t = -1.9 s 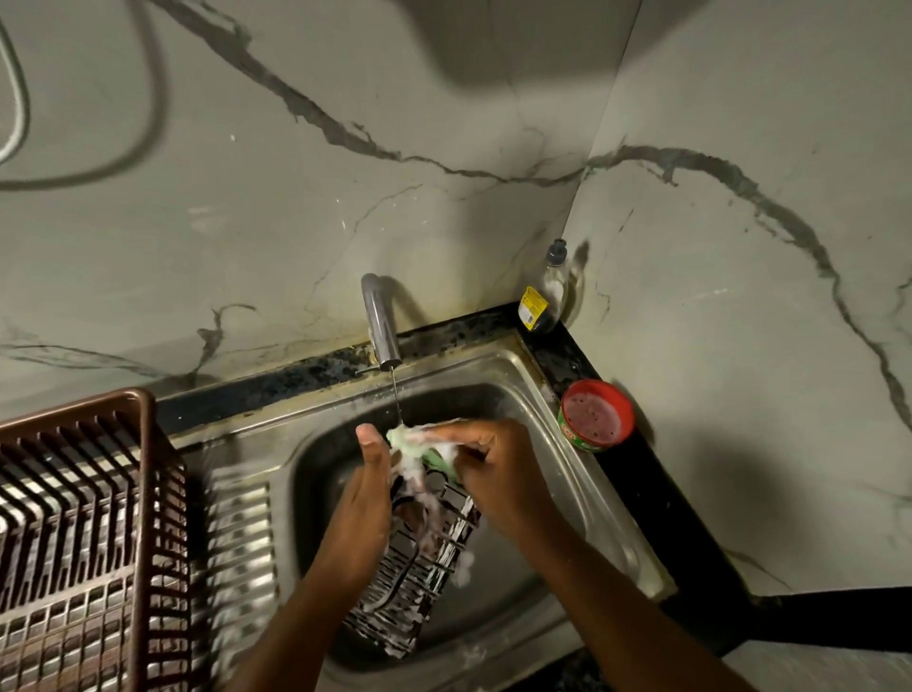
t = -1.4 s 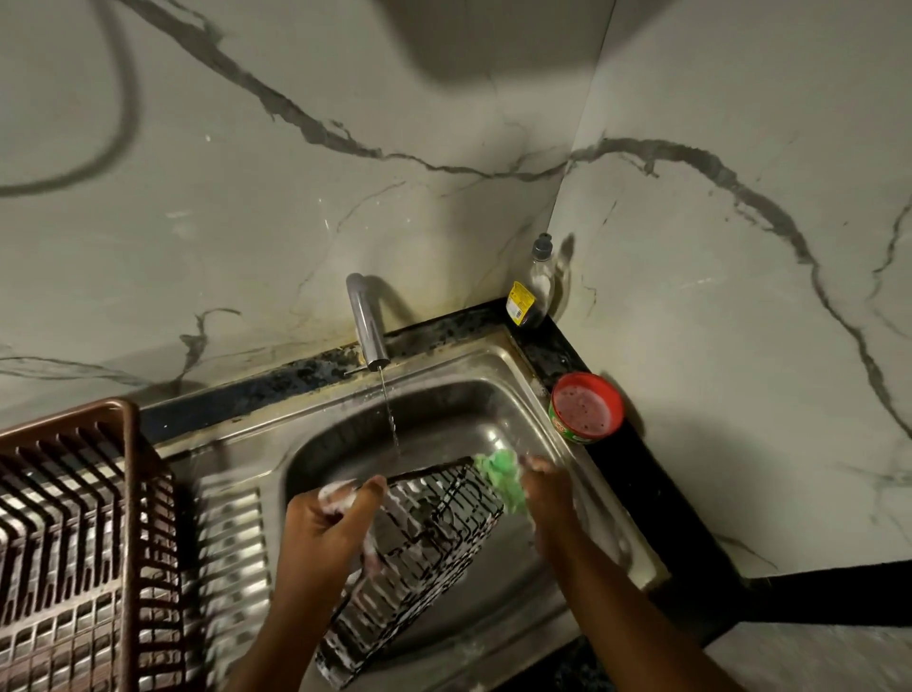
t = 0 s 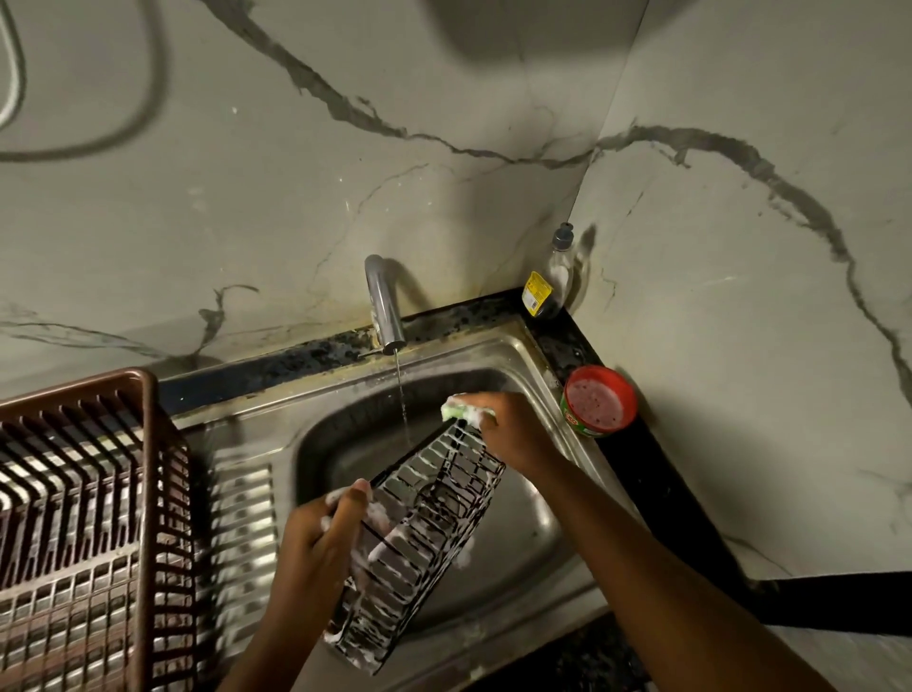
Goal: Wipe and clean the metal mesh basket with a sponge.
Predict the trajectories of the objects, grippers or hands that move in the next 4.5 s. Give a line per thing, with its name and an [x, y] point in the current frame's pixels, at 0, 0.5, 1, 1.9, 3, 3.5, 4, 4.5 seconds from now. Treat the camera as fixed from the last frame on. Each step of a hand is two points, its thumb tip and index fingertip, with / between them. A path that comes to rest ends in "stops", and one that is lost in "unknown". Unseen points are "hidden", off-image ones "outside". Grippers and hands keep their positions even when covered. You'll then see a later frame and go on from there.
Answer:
black wire mesh basket: [416, 539] [413, 532] [397, 522] [406, 516] [408, 495] [435, 480] [439, 497] [414, 499]
green sponge: [462, 414] [437, 419] [403, 471] [411, 465] [493, 487] [508, 414] [498, 422] [403, 448]
left hand: [357, 483]/[384, 531] [357, 467]/[391, 512] [332, 451]/[365, 489] [318, 494]/[337, 498] [336, 515]/[345, 518] [354, 421]/[393, 424] [384, 417]/[389, 455] [379, 423]/[399, 461]
right hand: [481, 414]/[457, 396] [461, 428]/[434, 403] [459, 501]/[411, 458] [448, 480]/[404, 460] [488, 481]/[482, 484] [514, 394]/[498, 378] [508, 426]/[500, 410] [437, 469]/[394, 439]

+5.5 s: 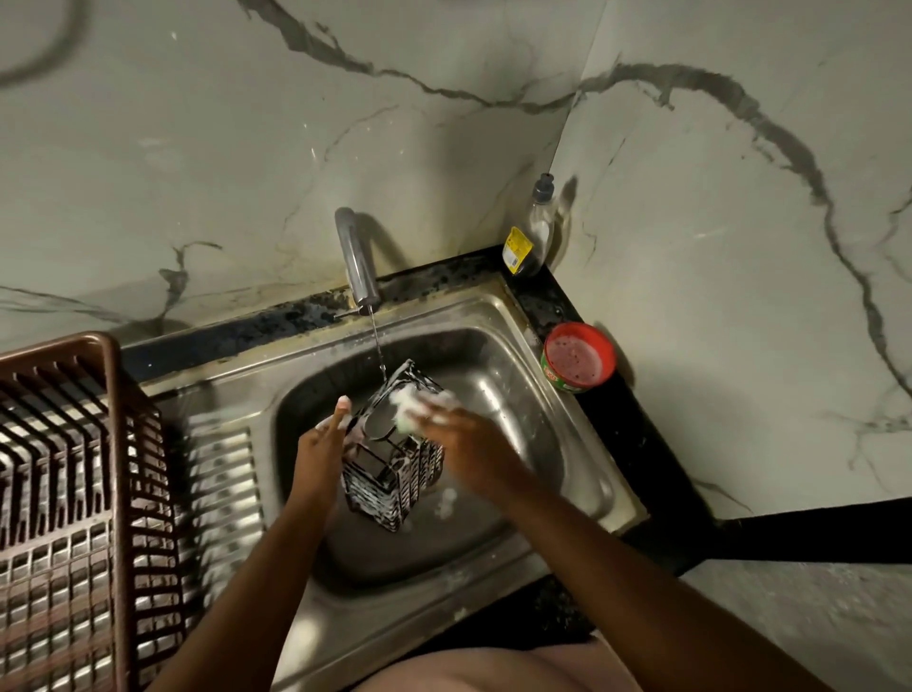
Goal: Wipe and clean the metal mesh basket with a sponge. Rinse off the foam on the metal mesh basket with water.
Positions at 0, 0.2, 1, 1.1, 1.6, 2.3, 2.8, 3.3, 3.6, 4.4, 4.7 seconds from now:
black wire mesh basket: [392, 454] [395, 447] [454, 407] [459, 404] [416, 421] [376, 411] [384, 413] [401, 396] [411, 391] [407, 406] [407, 411]
green sponge: [409, 408] [494, 389] [566, 354] [568, 356] [575, 361] stops
left hand: [350, 402]/[364, 428] [358, 406]/[358, 438] [415, 370]/[419, 396] [421, 368]/[425, 389] [354, 386]/[362, 385] [333, 372]/[332, 396] [344, 368]/[333, 402] [343, 353]/[361, 370] [361, 348]/[367, 373] [370, 355]/[382, 360] [370, 351]/[383, 372]
right hand: [456, 424]/[407, 404] [516, 396]/[502, 369] [563, 364]/[565, 355] [567, 357]/[568, 351] [477, 378]/[473, 382] [402, 354]/[394, 337] [413, 361]/[409, 360] [436, 345]/[431, 352] [452, 343]/[447, 351] [476, 360]/[469, 360] [476, 345]/[469, 337]

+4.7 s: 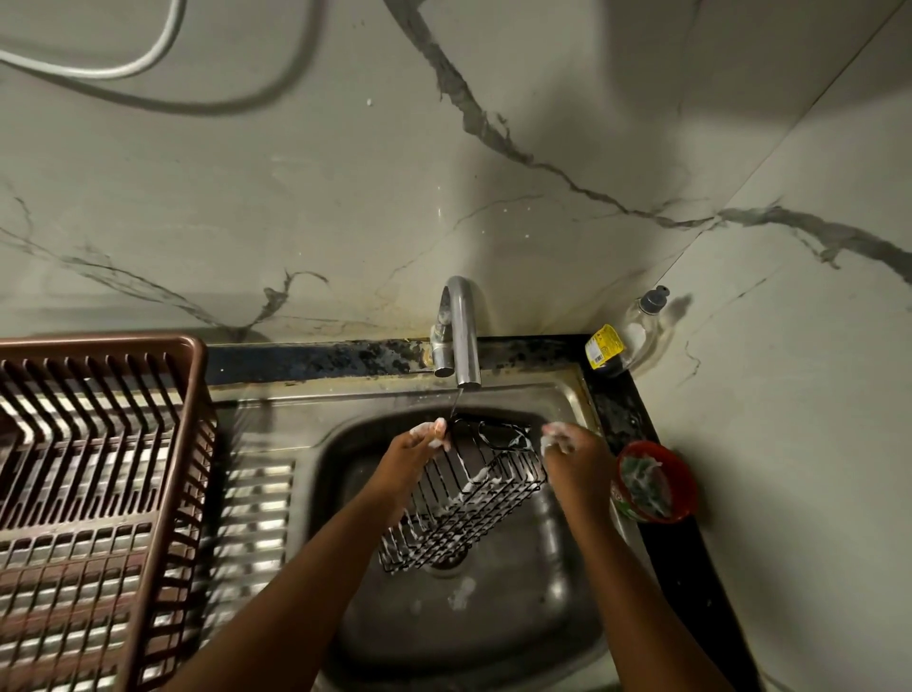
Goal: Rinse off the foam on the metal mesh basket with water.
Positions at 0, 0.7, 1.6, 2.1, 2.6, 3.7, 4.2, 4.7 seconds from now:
black wire mesh basket: [463, 495] [442, 489] [447, 486] [424, 475] [411, 488] [470, 482] [450, 469] [443, 478]
left hand: [443, 421]/[450, 448] [438, 435]/[442, 446] [418, 437]/[415, 449] [397, 427]/[390, 452] [396, 434]/[392, 456] [467, 399]/[463, 422] [421, 394]/[422, 401] [413, 402]/[416, 413]
right hand: [550, 443]/[543, 430] [482, 408]/[489, 429] [502, 414]/[515, 429] [484, 412]/[479, 413] [444, 421]/[436, 425] [488, 420]/[474, 414] [503, 421]/[498, 413] [507, 414]/[494, 416]

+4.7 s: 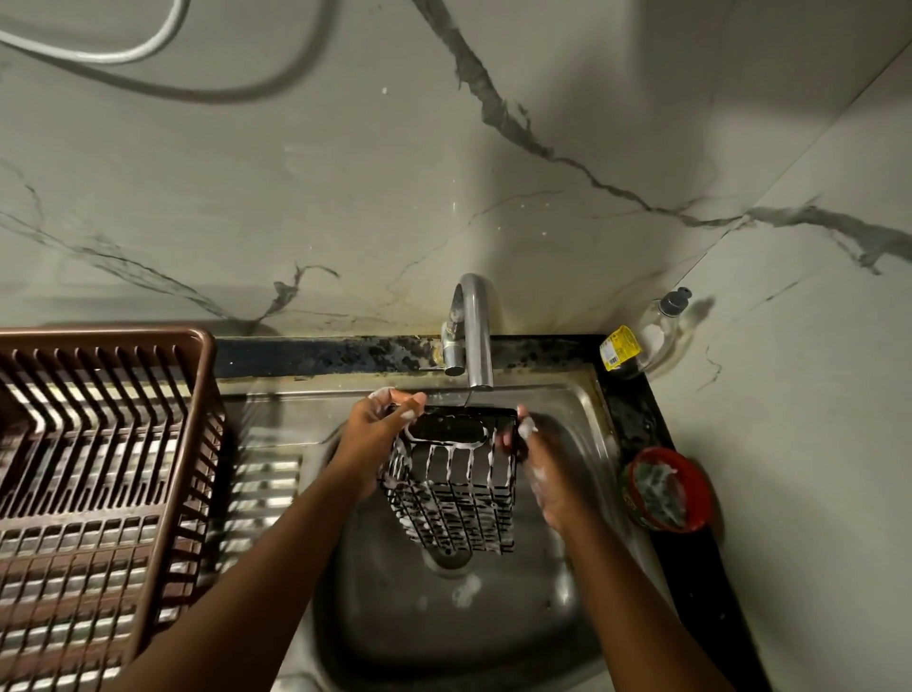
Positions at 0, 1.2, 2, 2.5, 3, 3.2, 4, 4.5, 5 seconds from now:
left hand: [422, 401]/[426, 412] [439, 403]/[451, 399] [344, 420]/[375, 426] [345, 447]/[360, 451] [332, 444]/[359, 449] [328, 433]/[356, 441] [348, 435]/[366, 436] [347, 435]/[363, 445] [351, 428]/[367, 437]
right hand: [519, 416]/[505, 417] [504, 412]/[494, 428] [558, 446]/[555, 454] [536, 411]/[526, 409] [364, 470]/[377, 406] [397, 451]/[397, 395] [456, 393]/[453, 389] [460, 399]/[447, 382] [459, 390]/[442, 400]

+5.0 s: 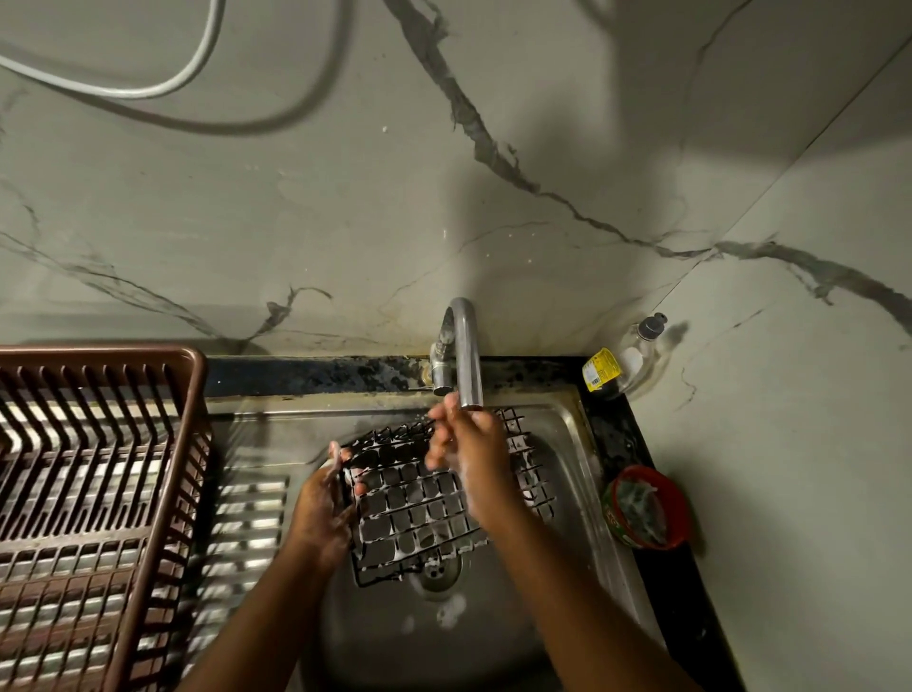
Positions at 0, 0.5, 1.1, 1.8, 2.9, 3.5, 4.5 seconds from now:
black wire mesh basket: [439, 497] [425, 492] [410, 493] [404, 485] [408, 490] [441, 494] [461, 491]
left hand: [342, 448]/[358, 456] [336, 444]/[355, 453] [313, 449]/[338, 454] [295, 454]/[322, 462] [295, 461]/[321, 459] [318, 457]/[363, 475] [420, 425]/[400, 444]
right hand: [451, 410]/[433, 420] [473, 428]/[481, 400] [465, 431]/[470, 405] [370, 510]/[384, 448] [499, 446]/[504, 428] [514, 444]/[505, 435] [510, 449]/[498, 432]

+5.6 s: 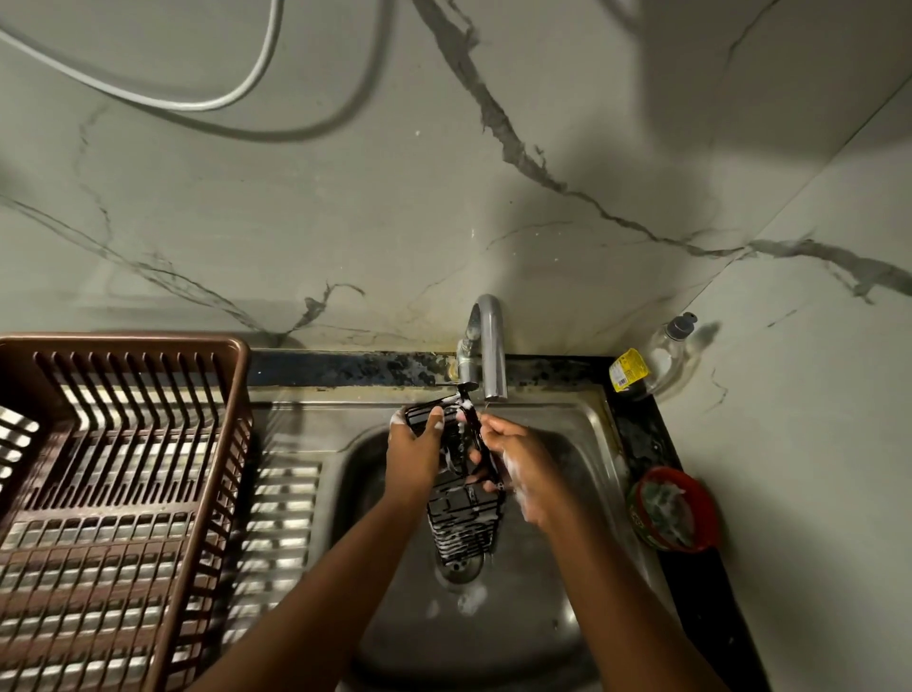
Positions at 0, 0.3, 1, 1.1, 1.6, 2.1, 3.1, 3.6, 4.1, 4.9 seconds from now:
black wire mesh basket: [459, 478] [464, 475] [475, 498] [477, 504] [498, 523] [480, 508] [433, 524] [442, 548] [445, 532] [459, 515]
left hand: [437, 411]/[431, 412] [451, 419]/[430, 407] [467, 467]/[445, 421] [477, 469]/[447, 421] [449, 460]/[446, 445] [478, 429]/[485, 433] [431, 451]/[443, 483] [437, 460]/[456, 483] [428, 450]/[447, 468] [444, 454]/[466, 483]
right hand: [482, 429]/[468, 416] [490, 444]/[473, 425] [504, 479]/[486, 468] [501, 461]/[486, 459] [504, 439]/[485, 447] [499, 418]/[493, 441] [486, 397]/[487, 396] [455, 386]/[463, 376] [437, 392]/[445, 431] [492, 402]/[499, 398]

